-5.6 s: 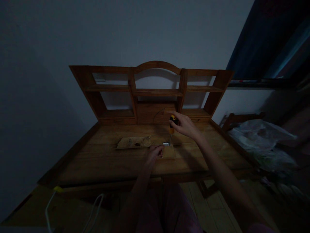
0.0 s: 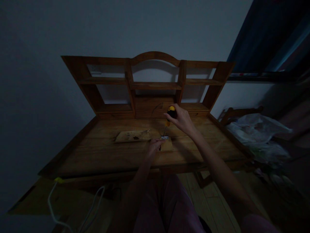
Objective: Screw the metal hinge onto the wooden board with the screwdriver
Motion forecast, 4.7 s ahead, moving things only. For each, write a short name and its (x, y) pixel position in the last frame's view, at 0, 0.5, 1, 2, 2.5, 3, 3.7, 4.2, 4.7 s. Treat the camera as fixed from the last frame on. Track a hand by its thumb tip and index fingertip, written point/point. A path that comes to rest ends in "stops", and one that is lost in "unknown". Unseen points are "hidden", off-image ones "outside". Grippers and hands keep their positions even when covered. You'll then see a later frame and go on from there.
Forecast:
right hand: (166, 115)/(169, 109) (163, 117)/(165, 111) (165, 117)/(161, 109) stops

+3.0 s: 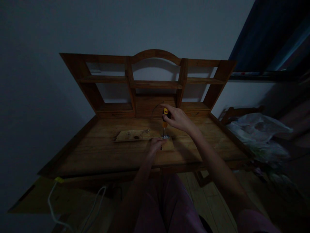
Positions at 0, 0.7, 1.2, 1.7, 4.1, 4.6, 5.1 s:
yellow and black screwdriver: (165, 120) (165, 121) (165, 121) (165, 120) (165, 120) (169, 116) (194, 120)
right hand: (164, 116)/(161, 107) (164, 117)/(159, 109) (165, 118)/(160, 108) (165, 117)/(160, 107) (165, 118)/(160, 107) (169, 112)/(165, 103) (203, 121)/(203, 121)

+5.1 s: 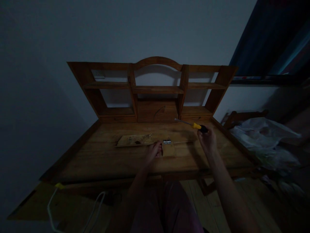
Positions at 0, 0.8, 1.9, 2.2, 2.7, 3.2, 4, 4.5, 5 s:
yellow and black screwdriver: (196, 126) (202, 142) (200, 143) stops
small wooden block: (169, 150) (169, 150) (165, 138) (169, 149) (165, 135) hidden hidden (165, 136) (168, 145)
left hand: (161, 141)/(162, 147) (162, 153)/(164, 136) (165, 138)/(163, 135) (163, 153)/(166, 152) (165, 132)/(164, 129) unknown
right hand: (206, 127)/(205, 127) (211, 146)/(208, 145) (210, 148)/(207, 145) stops

